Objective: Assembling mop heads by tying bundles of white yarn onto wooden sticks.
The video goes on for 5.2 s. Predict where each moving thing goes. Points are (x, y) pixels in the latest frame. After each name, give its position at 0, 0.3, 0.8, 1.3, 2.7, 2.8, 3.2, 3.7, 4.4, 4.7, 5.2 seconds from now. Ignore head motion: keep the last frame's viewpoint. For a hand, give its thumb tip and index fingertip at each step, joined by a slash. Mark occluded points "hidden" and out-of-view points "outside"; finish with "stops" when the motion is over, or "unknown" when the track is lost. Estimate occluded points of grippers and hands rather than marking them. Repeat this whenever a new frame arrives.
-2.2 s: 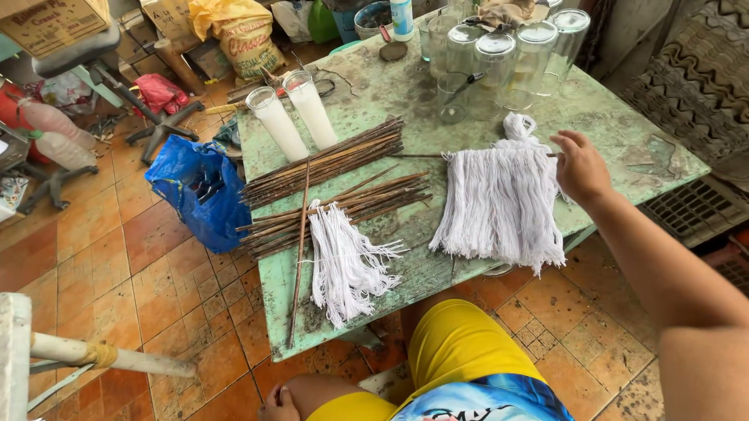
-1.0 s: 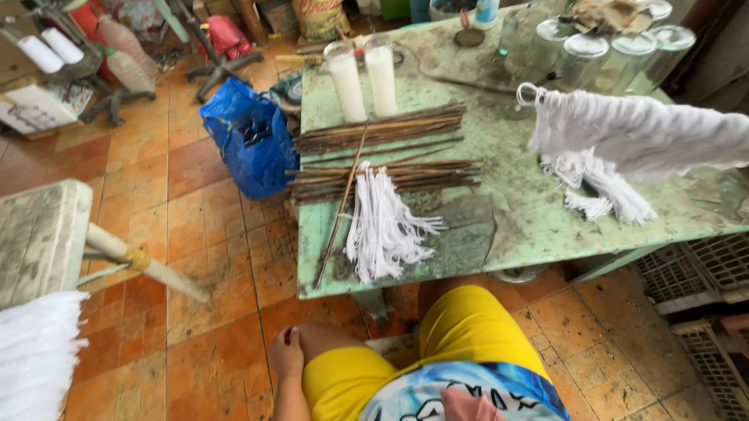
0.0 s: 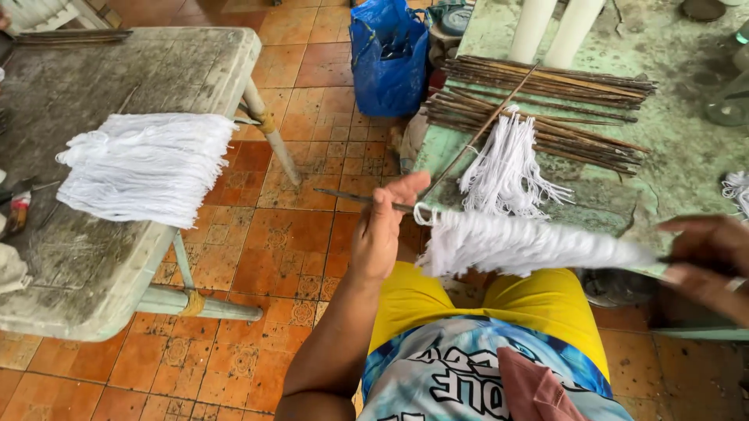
wooden stick strung with white yarn: (521, 243) (490, 289) (499, 270) (496, 289) (520, 286) (516, 288) (522, 290) (521, 289) (526, 290) (517, 294) (525, 292)
left hand: (378, 195)/(419, 179) (423, 226)/(455, 235) (393, 180)/(420, 201) (461, 182)/(470, 214) (490, 229)/(490, 227) (489, 233)/(488, 229) (484, 229)/(486, 227) (486, 231)/(482, 227) (378, 245)/(385, 253) (490, 258)/(488, 225) (409, 272)/(406, 281)
right hand: (667, 280)/(660, 228) (579, 340)/(556, 296) (570, 334)/(554, 290) (546, 323)/(526, 274) (510, 248)/(505, 232) (510, 249)/(504, 235) (513, 249)/(509, 233) (507, 261)/(504, 237) (519, 258)/(513, 245) (499, 264)/(494, 252) (505, 258)/(504, 244)

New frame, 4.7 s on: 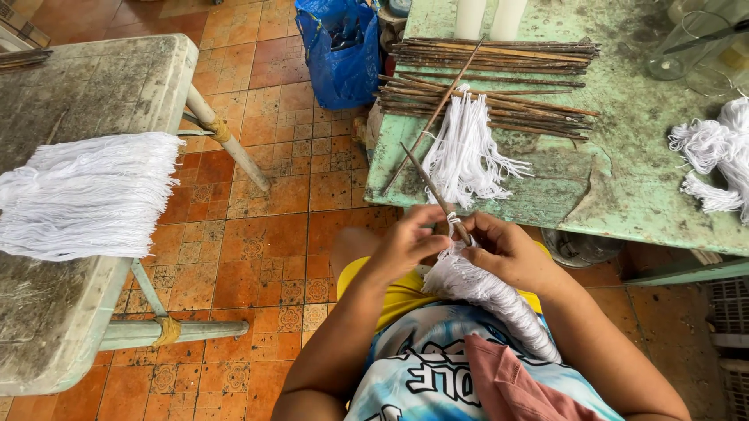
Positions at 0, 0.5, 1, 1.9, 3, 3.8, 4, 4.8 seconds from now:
wooden stick strung with white yarn: (482, 281) (490, 277) (485, 285) (499, 276) (495, 280) stops
left hand: (452, 248)/(448, 214) (377, 272)/(374, 281) (452, 218)/(468, 188) (469, 247)/(469, 240) (469, 249)/(467, 249) (461, 261)/(441, 260) (457, 282)/(437, 280) (450, 244)/(442, 242)
right hand: (461, 253)/(456, 242) (466, 246)/(463, 233) (465, 271)/(467, 244) (488, 256)/(485, 218) (481, 229)/(467, 223) (478, 258)/(469, 236) (483, 249)/(466, 218) (471, 257)/(467, 234)

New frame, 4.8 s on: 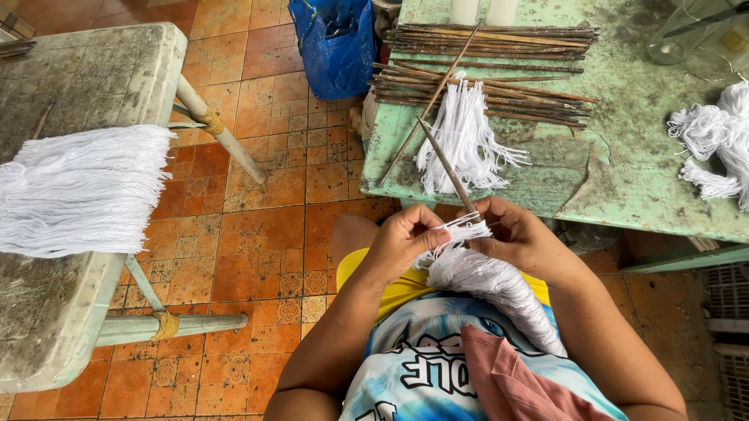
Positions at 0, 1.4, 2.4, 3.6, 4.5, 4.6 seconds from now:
wooden stick strung with white yarn: (487, 271) (494, 269) (501, 270) (499, 263) stops
left hand: (446, 234)/(438, 232) (471, 235)/(472, 225) (473, 252)/(466, 248) (454, 217)/(460, 220) stops
right hand: (467, 247)/(463, 224) (479, 249)/(469, 211) (481, 246)/(471, 211) (473, 218)/(476, 222) (470, 219)/(469, 221) (469, 218)/(470, 221)

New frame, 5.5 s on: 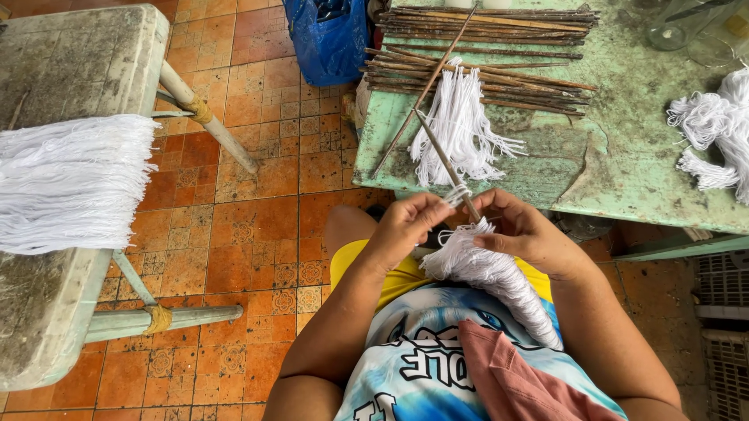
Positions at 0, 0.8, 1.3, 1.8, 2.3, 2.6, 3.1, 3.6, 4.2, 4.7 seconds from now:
left hand: (444, 206)/(447, 213) (452, 223)/(447, 225) (440, 193)/(439, 198) (456, 218)/(449, 219) (446, 200)/(447, 203) (464, 226)/(460, 224) (458, 218)/(457, 219) (429, 191)/(436, 197) (450, 224)/(447, 221) (454, 207)/(449, 208)
right hand: (468, 241)/(465, 211) (473, 228)/(475, 201) (469, 222)/(472, 190) (469, 227)/(473, 184) (472, 227)/(474, 188) (472, 233)/(473, 186) (471, 232)/(471, 186) (470, 228)/(465, 190) (479, 228)/(475, 182) (473, 225)/(468, 193)

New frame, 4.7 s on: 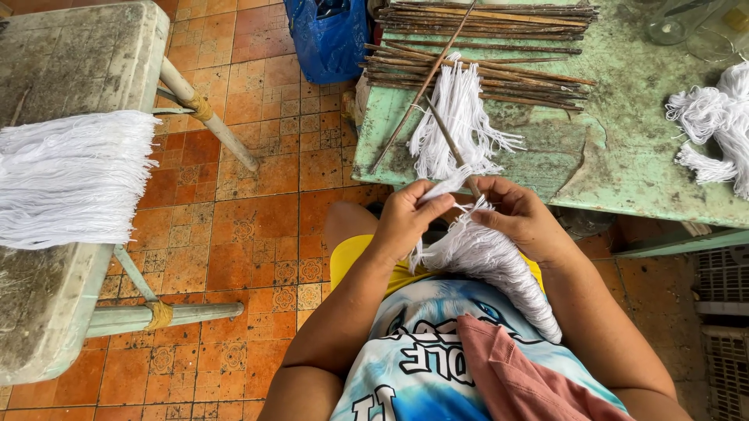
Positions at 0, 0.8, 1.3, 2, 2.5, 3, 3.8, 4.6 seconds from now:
left hand: (451, 200)/(446, 201) (460, 225)/(457, 201) (434, 214)/(430, 212) (397, 207)/(404, 185) (440, 199)/(442, 212) (453, 203)/(446, 204) (452, 225)/(450, 224) (439, 225)/(449, 235)
right hand: (469, 217)/(465, 185) (465, 204)/(469, 203) (478, 197)/(484, 197) (446, 220)/(450, 222) (452, 215)/(455, 220) (468, 196)/(461, 216) (452, 203)/(450, 201) (454, 200)/(450, 199)

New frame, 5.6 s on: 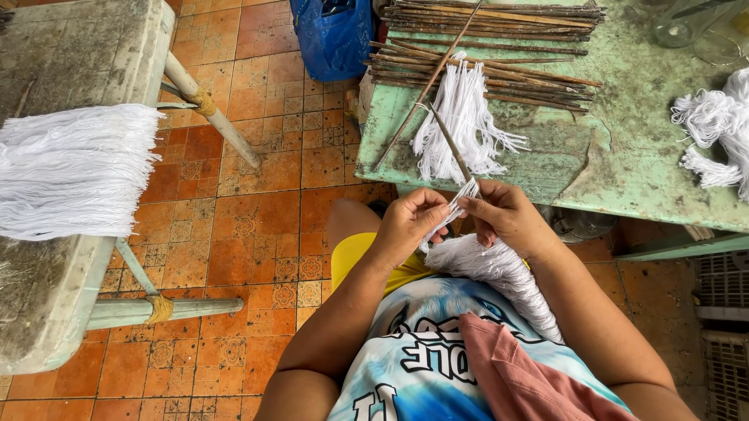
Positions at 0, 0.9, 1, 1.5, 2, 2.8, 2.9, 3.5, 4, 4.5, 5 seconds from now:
left hand: (447, 209)/(447, 207) (452, 211)/(452, 210) (450, 207)/(451, 208) (456, 209)/(454, 211) (454, 207)/(451, 210) (450, 206)/(447, 212) (445, 199)/(446, 208) (447, 209)/(443, 214) (447, 208)/(443, 216) (426, 184)/(435, 193) (459, 244)/(455, 240)
right hand: (462, 202)/(464, 210) (461, 205)/(464, 210) (464, 205)/(465, 209) (464, 204)/(464, 209) (465, 203)/(466, 214) (460, 208)/(464, 214) (457, 209)/(462, 215) (457, 207)/(462, 217) (456, 208)/(460, 216) (457, 226)/(454, 226) (477, 253)/(470, 225)

